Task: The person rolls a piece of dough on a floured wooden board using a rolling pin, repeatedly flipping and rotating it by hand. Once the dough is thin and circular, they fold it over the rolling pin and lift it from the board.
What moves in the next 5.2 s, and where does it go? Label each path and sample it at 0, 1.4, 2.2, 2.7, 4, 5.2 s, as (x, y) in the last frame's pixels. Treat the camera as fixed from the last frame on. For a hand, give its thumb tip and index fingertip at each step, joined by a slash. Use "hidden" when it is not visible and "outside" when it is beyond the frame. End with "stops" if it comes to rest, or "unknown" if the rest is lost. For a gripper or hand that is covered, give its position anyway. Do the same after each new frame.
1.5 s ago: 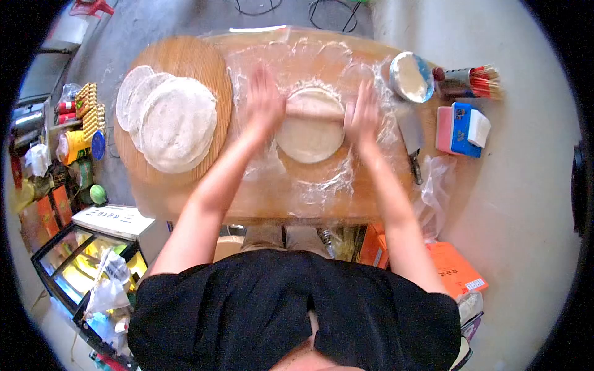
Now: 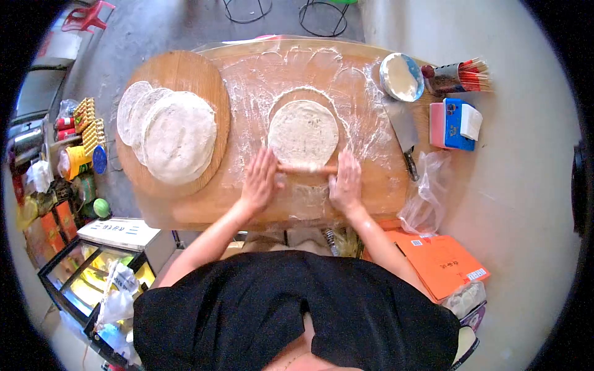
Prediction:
wooden rolling pin: (305, 169) (324, 123) (307, 124) (301, 110) (306, 179) (314, 148)
flat round piece of dough: (303, 135) (310, 146) (307, 142) (302, 137) (297, 140) (310, 150)
left hand: (281, 177)/(272, 152) (306, 81)/(286, 57) (278, 95)/(258, 74) (272, 83)/(251, 61) (275, 172)/(274, 166) (299, 137)/(283, 108)
right hand: (331, 173)/(342, 151) (363, 113)/(380, 99) (341, 103)/(353, 83) (334, 89)/(347, 71) (326, 125)/(338, 119) (344, 144)/(352, 124)

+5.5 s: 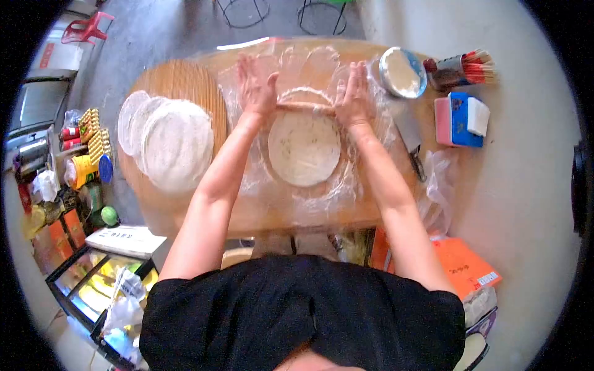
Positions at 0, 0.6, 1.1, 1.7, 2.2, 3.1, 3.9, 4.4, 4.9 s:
wooden rolling pin: (304, 109) (304, 153) (302, 198) (313, 133) (301, 160) (309, 181) (238, 144) (256, 165) (247, 167)
flat round piece of dough: (304, 145) (302, 147) (299, 152) (307, 157) (302, 162) (305, 163) (303, 167) stops
left hand: (279, 81)/(252, 62) (277, 163)/(276, 143) (258, 199)/(258, 194) (290, 146)/(275, 120) (284, 178)/(268, 150) (282, 177)/(284, 158) (229, 190)/(229, 185) (240, 214)/(240, 209) (242, 209)/(244, 209)
right hand: (339, 88)/(353, 68) (328, 159)/(340, 132) (323, 135)/(331, 134) (341, 149)/(353, 128) (330, 173)/(339, 151) (333, 179)/(348, 159) (348, 157)/(356, 139) (396, 64)/(397, 63) (308, 143)/(307, 121)

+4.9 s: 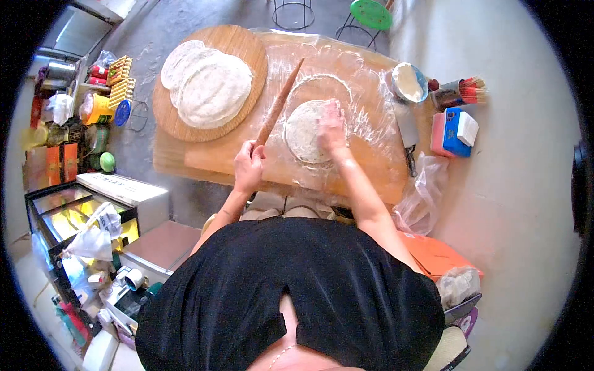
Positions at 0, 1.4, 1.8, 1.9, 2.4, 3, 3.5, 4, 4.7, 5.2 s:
wooden rolling pin: (277, 109) (251, 128) (240, 147) (238, 146) (264, 123) (316, 139) (314, 130) (312, 114) (317, 121) (314, 138)
flat round piece of dough: (313, 132) (317, 133) (312, 133) (318, 121) (352, 132) (317, 125) (316, 126) (314, 122) stops
left hand: (260, 143)/(261, 145) (239, 172)/(240, 170) (233, 189)/(233, 188) (232, 189)/(233, 188) (246, 161)/(247, 161) (296, 134)/(295, 123) (298, 124)/(284, 99) (297, 109)/(279, 85) (301, 118)/(284, 91) (300, 146)/(285, 117)
right hand: (324, 119)/(328, 99) (341, 154)/(347, 142) (325, 124)/(331, 124) (344, 113)/(347, 112) (339, 131)/(359, 119) (337, 132)/(351, 116) (344, 129)/(351, 114) (339, 103)/(343, 86) (349, 115)/(352, 98) (343, 133)/(346, 114)

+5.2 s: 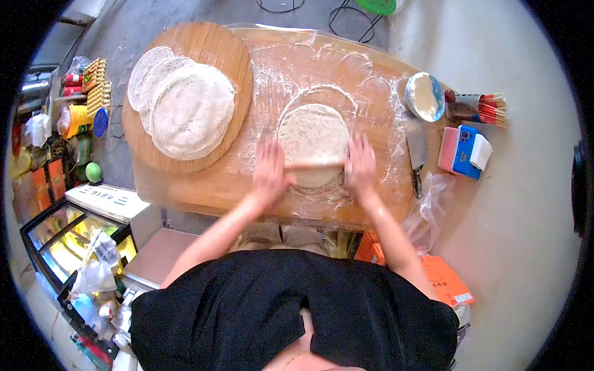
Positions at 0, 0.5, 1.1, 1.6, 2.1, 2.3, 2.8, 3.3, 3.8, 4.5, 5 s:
wooden rolling pin: (314, 165) (313, 174) (320, 182) (318, 162) (316, 155) (326, 123) (320, 130) (318, 146) (318, 149) (313, 127) (313, 116)
flat round piece of dough: (313, 145) (311, 143) (322, 159) (320, 156) (317, 154) (320, 146) (318, 144) (318, 142) (316, 143) (313, 140) (313, 138)
left hand: (297, 174)/(279, 142) (294, 189)/(293, 168) (296, 167)/(288, 145) (295, 149)/(279, 120) (297, 152)/(284, 115) (303, 110)/(288, 80) (299, 115)/(285, 85) (299, 140)/(281, 108) (300, 149)/(280, 117) (297, 112)/(272, 82) (296, 99)/(268, 71)
right hand: (346, 156)/(352, 135) (338, 174)/(352, 155) (358, 165)/(368, 152) (352, 154)/(364, 134) (346, 151)/(359, 133) (361, 121)/(379, 105) (355, 118)/(374, 100) (352, 131)/(362, 111) (355, 141)/(363, 120) (344, 101)/(355, 81) (347, 89)/(354, 68)

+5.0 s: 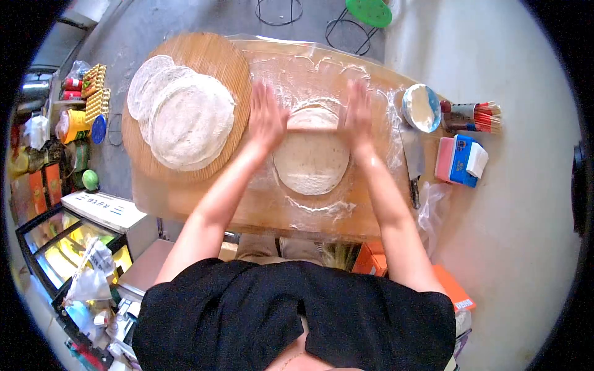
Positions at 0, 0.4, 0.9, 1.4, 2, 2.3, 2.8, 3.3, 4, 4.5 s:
wooden rolling pin: (312, 129) (320, 192) (311, 208) (302, 222) (322, 180) (315, 195) (311, 180) (302, 196) (311, 204) (315, 201)
flat round piece of dough: (312, 150) (313, 156) (313, 163) (311, 162) (324, 173) (324, 168) stops
left hand: (295, 111)/(267, 83) (302, 214)/(291, 176) (282, 212)/(286, 197) (262, 215)/(264, 210) (298, 162)/(288, 139) (293, 190)/(288, 163) (294, 170)/(286, 137) (279, 208)/(273, 172) (296, 196)/(299, 170) (303, 185)/(307, 155)
right hand: (345, 101)/(352, 81) (349, 197)/(357, 178) (335, 210)/(347, 193) (333, 136)/(342, 135) (353, 170)/(370, 152) (339, 198)/(354, 181) (332, 179)/(348, 160) (315, 208)/(326, 184) (332, 214)/(334, 202) (332, 210)/(349, 195)

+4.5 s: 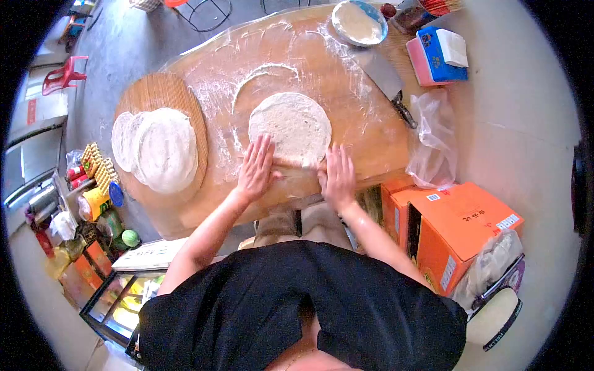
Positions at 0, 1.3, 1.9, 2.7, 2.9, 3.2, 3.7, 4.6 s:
wooden rolling pin: (299, 164) (278, 122) (265, 97) (294, 125) (286, 86) (290, 120) (266, 96) (300, 161)
flat round piece of dough: (290, 131) (282, 121) (283, 129) (275, 123) (276, 124) (277, 124) (268, 118) (274, 127)
left hand: (282, 154)/(270, 125) (262, 120)/(242, 95) (259, 168)/(265, 166) (277, 113)/(258, 88) (263, 63)/(238, 48) (264, 103)/(239, 85) (230, 75)/(201, 67) (284, 189)/(270, 161)
right hand: (320, 166)/(330, 144) (298, 118)/(306, 90) (298, 87)/(295, 83) (312, 114)/(313, 93) (314, 62)/(325, 43) (310, 90)/(313, 67) (271, 61)/(272, 37) (326, 160)/(327, 143)

